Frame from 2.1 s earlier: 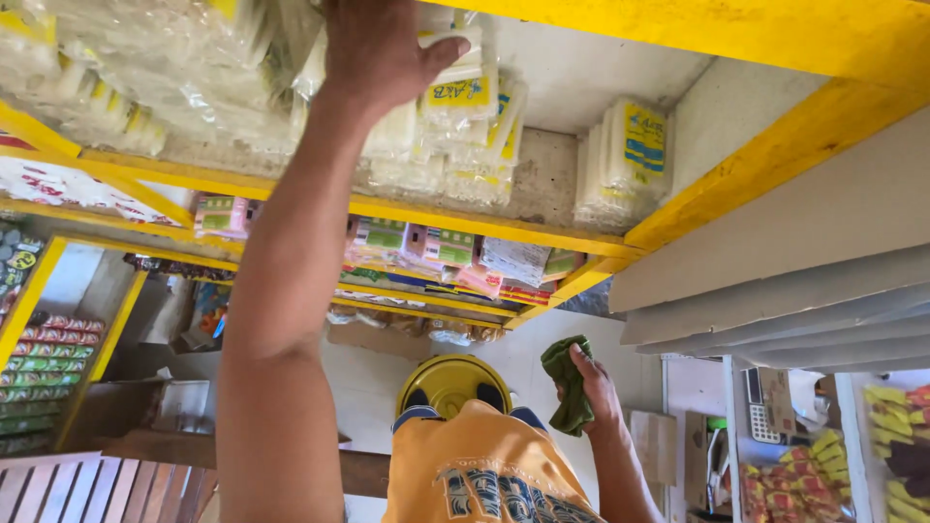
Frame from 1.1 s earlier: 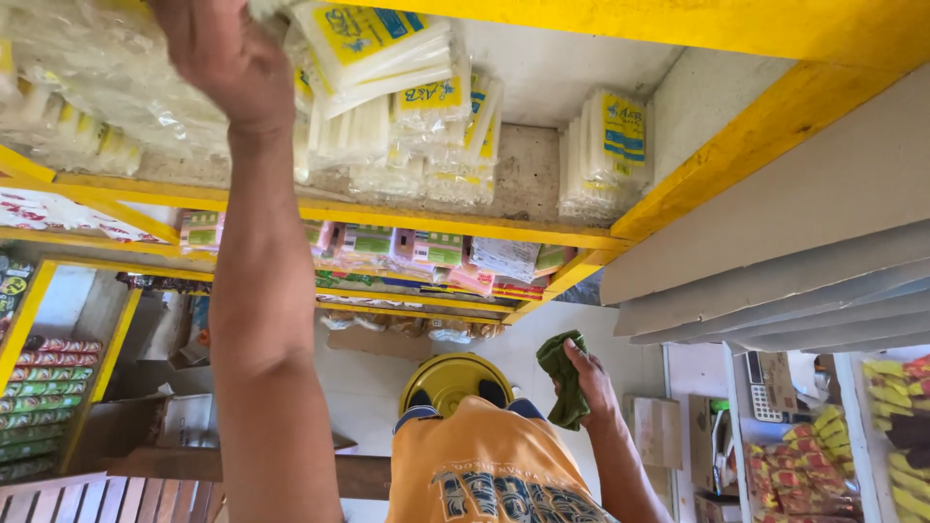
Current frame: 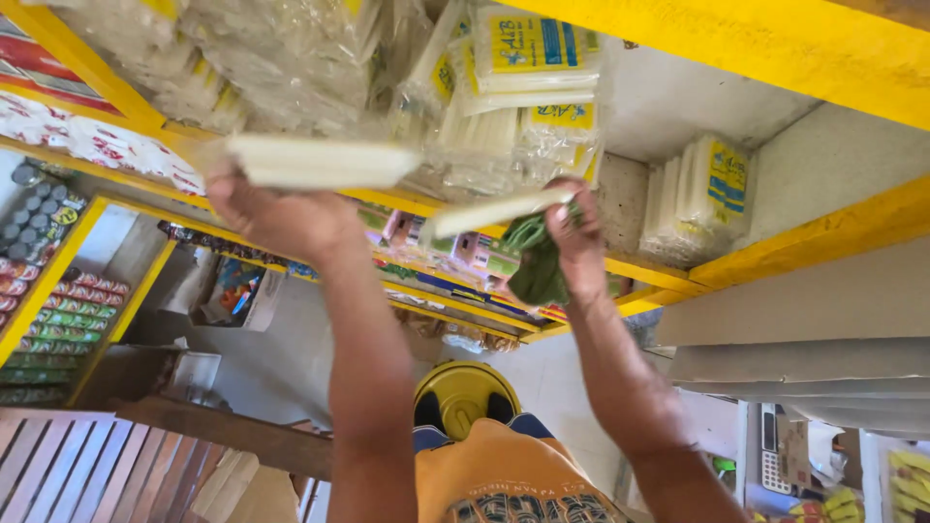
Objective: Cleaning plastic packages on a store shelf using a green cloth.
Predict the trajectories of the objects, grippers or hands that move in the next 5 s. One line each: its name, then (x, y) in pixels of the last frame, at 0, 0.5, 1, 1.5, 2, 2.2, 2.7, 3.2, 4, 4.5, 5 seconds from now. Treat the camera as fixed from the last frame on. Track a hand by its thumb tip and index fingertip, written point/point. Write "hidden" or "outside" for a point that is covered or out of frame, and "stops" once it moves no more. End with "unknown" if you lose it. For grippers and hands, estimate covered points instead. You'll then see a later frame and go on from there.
green cloth: (539, 259) (599, 137) (602, 109) (563, 90) (659, 193) (596, 314) (504, 390) (498, 388) (512, 347) (513, 362) (507, 387)
plastic pack of white candles, yellow-blue label: (317, 163) (384, 326) (411, 374) (427, 381) (432, 384) (459, 374) (518, 338) (518, 339) (500, 372) (506, 362) (503, 357)
plastic pack of white candles, yellow-blue label: (497, 212) (546, 69) (514, 47) (484, 27) (515, 77) stops
left hand: (211, 180)/(227, 163) (347, 279)/(350, 271) (405, 344)/(409, 335) (419, 349)/(424, 337) (400, 333)/(444, 344) (433, 327)/(478, 338) (476, 303)/(523, 317) (474, 304)/(520, 323) (455, 327)/(520, 336) (466, 330)/(516, 333) (456, 324)/(512, 330)
right hand: (555, 196)/(545, 197) (610, 88)/(622, 72) (576, 98)/(593, 43) (527, 66)/(556, 24) (666, 148)/(697, 126) (587, 284)/(617, 266) (509, 426)/(500, 377) (502, 413)/(499, 372) (515, 362)/(514, 329) (518, 384)/(514, 350) (512, 403)/(504, 369)

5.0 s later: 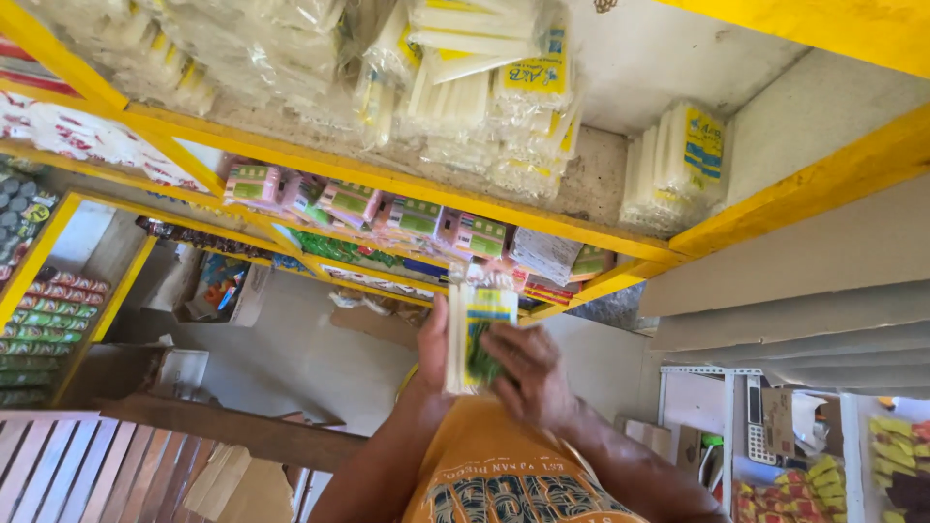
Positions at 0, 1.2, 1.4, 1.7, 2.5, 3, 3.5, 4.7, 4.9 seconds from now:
green cloth: (485, 356) (486, 359) (466, 347) (494, 318) (469, 363) (460, 374) (457, 382) (586, 336) (585, 336)
plastic pack of white candles, yellow-blue label: (481, 328) (478, 321) (491, 330) (473, 337) (472, 333) (460, 333) (460, 332) (532, 342) (527, 334)
left hand: (433, 298)/(489, 301) (438, 305)/(489, 297) (437, 310)/(491, 331) (422, 311)/(481, 295) (419, 311)/(477, 312) (414, 314)/(455, 319) (406, 309)/(461, 305) (533, 322)/(530, 324) (534, 330)/(530, 326)
right hand: (491, 372)/(481, 339) (497, 373)/(486, 345) (480, 367)/(469, 333) (493, 337)/(495, 302) (476, 378)/(462, 347) (471, 388)/(455, 358) (467, 395)/(454, 363) (571, 328)/(578, 314) (577, 323)/(583, 312)

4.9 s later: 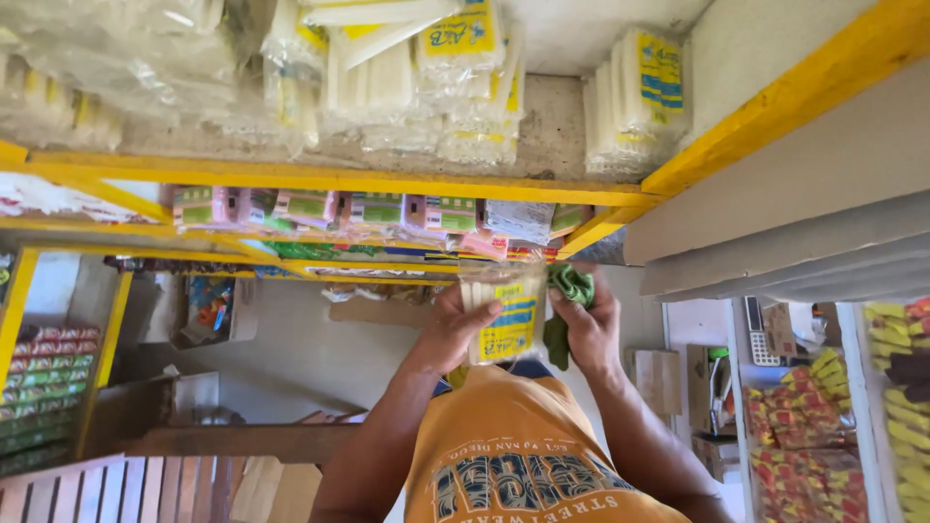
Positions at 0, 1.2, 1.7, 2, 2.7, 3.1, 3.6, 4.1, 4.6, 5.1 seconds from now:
green cloth: (564, 302) (536, 293) (514, 296) (477, 344) (535, 316) (532, 330) (498, 344) (463, 309) stops
plastic pack of white candles, yellow-blue label: (503, 314) (491, 321) (477, 325) (488, 304) (477, 336) (479, 328) (459, 310) (462, 347) (470, 350) (470, 351)
left hand: (505, 310)/(502, 306) (487, 338)/(496, 312) (479, 344)/(485, 329) (487, 334)/(486, 327) (465, 344)/(461, 335) (458, 307)/(427, 273) (450, 331)/(449, 261) (443, 321)/(447, 270) (460, 329)/(465, 282) (458, 331)/(468, 285)
right hand: (554, 291)/(558, 279) (533, 291)/(530, 274) (513, 296)/(505, 281) (481, 337)/(470, 318) (532, 294)/(521, 294) (499, 334)/(502, 315) (481, 354)/(475, 313) (461, 304)/(447, 282) (473, 303)/(451, 282) (466, 306)/(450, 281)

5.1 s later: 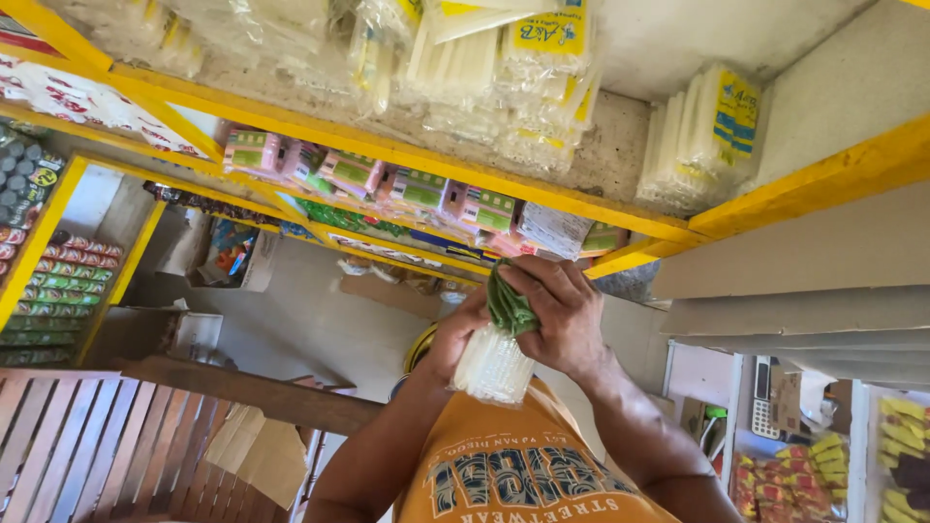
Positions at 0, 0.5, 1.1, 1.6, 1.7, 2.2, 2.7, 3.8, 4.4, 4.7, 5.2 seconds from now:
green cloth: (509, 301) (489, 341) (500, 310) (509, 306) (514, 310) (542, 310) (555, 343) (561, 328) (548, 353) (549, 352) (508, 351)
plastic pack of white candles, yellow-blue label: (496, 346) (504, 302) (490, 328) (488, 320) (487, 318) (489, 312) (512, 292) (510, 306) (496, 293) (495, 297) (480, 279)
left hand: (489, 323)/(508, 281) (461, 276)/(501, 258) (447, 282)/(501, 267) (436, 281)/(496, 263) (435, 282)/(493, 262) (444, 282)/(482, 275) (477, 279)/(470, 240) (521, 308)/(505, 299) (500, 288)/(485, 281) (503, 286)/(486, 280) (477, 292)/(465, 242)
right hand: (509, 299)/(500, 271) (492, 356)/(485, 315) (502, 314)/(499, 288) (504, 316)/(506, 285) (507, 318)/(513, 287) (528, 316)/(541, 279) (533, 331)/(536, 314) (528, 317)/(536, 318) (520, 349)/(522, 341) (522, 346)/(525, 334) (482, 351)/(492, 313)

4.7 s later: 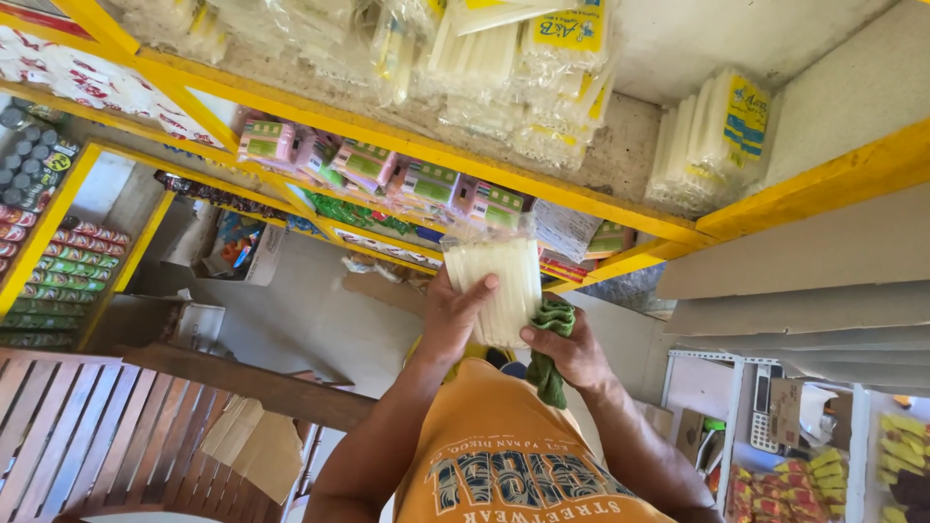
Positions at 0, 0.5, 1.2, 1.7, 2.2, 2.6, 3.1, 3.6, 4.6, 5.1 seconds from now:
green cloth: (549, 343) (509, 341) (500, 351) (498, 319) (515, 288) (530, 326) (546, 338) (546, 354) (540, 299) (514, 331)
plastic pack of white candles, yellow-blue label: (496, 288) (481, 269) (498, 281) (500, 280) (499, 303) (504, 292) (494, 292) (491, 280) (520, 305) (537, 284)
left hand: (504, 276)/(487, 271) (478, 281)/(466, 233) (459, 256)/(508, 284) (465, 272)/(501, 300) (485, 292)/(506, 273) (476, 289)/(503, 273) (458, 285)/(493, 267) (455, 266)/(487, 246) (500, 288)/(535, 289) (488, 274)/(524, 298)
right hand: (522, 337)/(525, 326) (483, 341)/(493, 304) (494, 352)/(486, 323) (498, 316)/(486, 291) (506, 285)/(513, 260) (523, 319)/(519, 292) (525, 329)/(535, 305) (523, 341)/(534, 316) (536, 288)/(535, 265) (514, 320)/(512, 296)

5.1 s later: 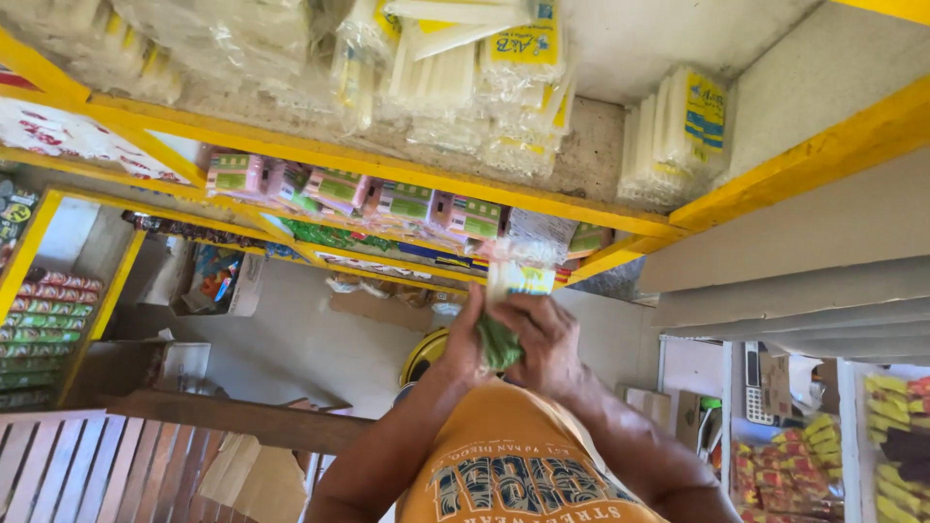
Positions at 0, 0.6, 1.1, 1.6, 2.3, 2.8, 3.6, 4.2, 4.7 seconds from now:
green cloth: (497, 343) (496, 342) (492, 361) (492, 363) (494, 314) (518, 342) (473, 306) (456, 330) (446, 312)
plastic pack of white candles, yellow-blue label: (516, 293) (521, 290) (517, 292) (505, 297) (483, 304) (462, 304) (465, 334) (451, 307) (447, 332)
left hand: (467, 288)/(505, 309) (468, 283)/(536, 307) (446, 274)/(513, 288) (435, 282)/(497, 301) (441, 291)/(491, 287) (438, 300)/(445, 291) (429, 303)/(479, 288) (398, 304)/(451, 301) (414, 303)/(454, 297)
right hand: (497, 332)/(492, 309) (491, 337)/(491, 307) (487, 360)/(484, 328) (488, 359)/(481, 330) (498, 321)/(493, 296) (487, 324)/(487, 309) (461, 306)/(461, 285) (447, 354)/(448, 309) (437, 316)/(438, 297)

